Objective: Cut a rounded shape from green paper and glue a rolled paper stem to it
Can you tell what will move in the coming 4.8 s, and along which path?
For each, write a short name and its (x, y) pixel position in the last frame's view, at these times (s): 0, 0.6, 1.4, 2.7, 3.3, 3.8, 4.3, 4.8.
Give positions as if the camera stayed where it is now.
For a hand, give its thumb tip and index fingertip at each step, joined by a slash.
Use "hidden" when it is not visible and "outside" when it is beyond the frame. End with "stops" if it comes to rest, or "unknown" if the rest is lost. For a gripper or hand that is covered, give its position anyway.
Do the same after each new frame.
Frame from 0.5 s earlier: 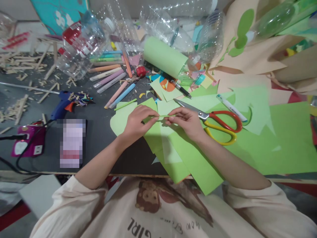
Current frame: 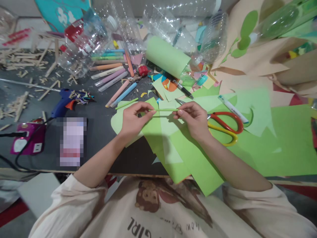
rolled green paper stem: (165, 110) (164, 116) (169, 106) (163, 115) (143, 102) (138, 118) (140, 121) (174, 126)
left hand: (156, 110)/(152, 112) (160, 116)/(160, 118) (152, 107)/(145, 110) (155, 115)/(158, 116) (135, 103)/(135, 104) (114, 111)/(116, 110) (131, 122)/(132, 123) (161, 133)/(163, 135)
right hand: (177, 110)/(178, 110) (173, 116)/(172, 115) (174, 107)/(173, 106) (173, 113)/(173, 114) (182, 106)/(166, 112) (188, 113)/(174, 124) (191, 131)/(187, 119) (167, 128)/(164, 132)

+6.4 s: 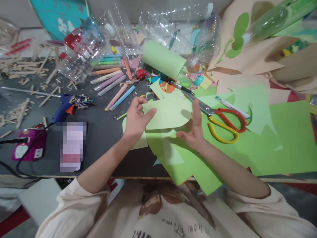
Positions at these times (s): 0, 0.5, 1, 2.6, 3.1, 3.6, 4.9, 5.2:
light green rounded paper cutout: (167, 114) (166, 119) (169, 115) (193, 106) (190, 104) (191, 101) (187, 103) (187, 103)
blue hot glue gun: (69, 103) (69, 103) (69, 103) (119, 97) hidden hidden (128, 115) (128, 115)
left hand: (161, 110)/(145, 107) (161, 116)/(148, 110) (160, 113)/(149, 109) (128, 111)/(116, 99) unknown
right hand: (175, 136)/(187, 98) (172, 120)/(167, 113) (165, 134)/(158, 116) (189, 107)/(193, 100) (184, 106)/(183, 109) (185, 105)/(179, 118) (175, 113)/(174, 130) (175, 113)/(175, 131)

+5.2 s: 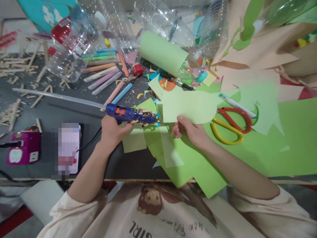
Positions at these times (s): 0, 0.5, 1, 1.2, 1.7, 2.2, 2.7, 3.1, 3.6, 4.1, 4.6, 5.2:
light green rounded paper cutout: (189, 106) (189, 107) (190, 107) (189, 107) (189, 107) (189, 107) (189, 107) (188, 107) (187, 108) (186, 109) (185, 110) (183, 112)
blue hot glue gun: (126, 115) (126, 115) (127, 115) (127, 115) (127, 114) (127, 114) (128, 115) (127, 115) (125, 114) (123, 112) (120, 110) (116, 108)
left hand: (129, 120)/(123, 122) (129, 120)/(123, 121) (129, 119)/(123, 120) (129, 119)/(123, 121) (129, 120)/(124, 119) (128, 119)/(124, 117) (128, 119)/(125, 115) (128, 119)/(124, 115) (126, 119)/(121, 120) (124, 118)/(121, 121) (122, 116)/(116, 122) (120, 115)/(115, 120)
right hand: (175, 114)/(175, 132) (175, 114)/(174, 133) (176, 115)/(174, 133) (176, 115)/(174, 132) (176, 115)/(174, 134) (176, 115)/(174, 134) (176, 115)/(174, 134) (175, 116)/(174, 134) (175, 116)/(174, 136) (172, 116)/(175, 137) (172, 118)/(176, 138) (173, 120)/(177, 140)

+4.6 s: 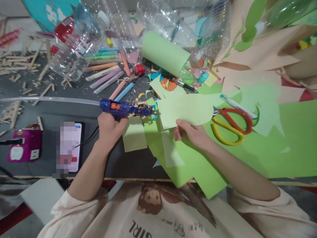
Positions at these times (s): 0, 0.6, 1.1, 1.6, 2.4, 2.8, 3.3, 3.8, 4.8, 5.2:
light green rounded paper cutout: (186, 110) (184, 112) (183, 113) (183, 112) (192, 104) (195, 102) (195, 103) (192, 111) (187, 113) (187, 113)
rolled green paper stem: hidden hidden hidden hidden (126, 112) (126, 112) (153, 105) (154, 114) (158, 116) (158, 116)
blue hot glue gun: (121, 109) (117, 107) (114, 105) (113, 105) (61, 101) (67, 102) (64, 103) stops
left hand: (123, 116)/(117, 121) (121, 114)/(116, 119) (118, 112)/(112, 119) (117, 111)/(111, 119) (75, 116)/(58, 110) (90, 107)/(85, 101) (147, 112)/(147, 113) (160, 114)/(153, 115) (162, 112)/(159, 115) (161, 111)/(158, 115)
right hand: (173, 117)/(177, 138) (174, 120)/(178, 140) (172, 121)/(176, 141) (173, 121)/(177, 141) (177, 112)/(177, 125) (179, 111)/(178, 123) (180, 111)/(177, 125) (177, 119)/(174, 137) (174, 121)/(172, 139) (174, 121)/(173, 138)

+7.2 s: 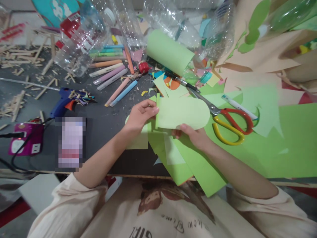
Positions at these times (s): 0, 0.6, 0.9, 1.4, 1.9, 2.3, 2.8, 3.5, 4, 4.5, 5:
light green rounded paper cutout: (183, 113) (166, 120) (166, 137) (167, 133) (168, 135) (167, 136) (166, 137) (169, 135) stops
rolled green paper stem: (158, 112) (154, 104) (169, 122) (171, 118) (170, 120) (170, 121) (170, 122) (172, 119) stops
left hand: (164, 109)/(155, 110) (158, 105)/(151, 100) (171, 127)/(167, 115) (168, 122)/(162, 120) (165, 123)/(164, 123) (171, 123)/(169, 123) (170, 123)/(168, 124) (170, 121)/(167, 120) (170, 121)/(164, 119) (171, 122)/(169, 122) (172, 122)/(163, 121)
right hand: (179, 123)/(174, 132) (168, 131)/(171, 129) (168, 129)/(173, 127) (175, 124)/(176, 119) (173, 122)/(172, 123) (171, 123)/(170, 124) (170, 124)/(169, 124) (173, 120)/(174, 121) (174, 120)/(174, 119) (171, 122)/(171, 122) (173, 121)/(175, 120)

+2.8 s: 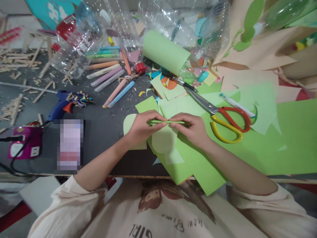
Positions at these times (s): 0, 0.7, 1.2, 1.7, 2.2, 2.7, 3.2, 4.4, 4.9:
light green rounded paper cutout: (164, 138) (167, 135) (168, 135) (167, 137) (167, 136) (168, 134) (169, 132) (165, 134) (163, 136)
rolled green paper stem: (167, 122) (169, 119) (170, 118) (169, 120) (169, 119) (169, 116) (170, 115) (166, 118) (165, 120)
left hand: (168, 123)/(166, 124) (167, 121)/(165, 120) (168, 121)/(162, 120) (169, 122)/(167, 122) (169, 122)/(161, 121) (168, 120)/(158, 119) (167, 117)/(156, 118) (166, 120)/(166, 118) (162, 121)/(167, 121)
right hand: (168, 124)/(167, 124) (170, 120)/(172, 121) (171, 120)/(172, 119) (169, 122)/(169, 122) (171, 121)/(173, 120) (174, 116)/(175, 116) (176, 114)/(177, 114) (173, 119)/(174, 118) (172, 122)/(172, 121)

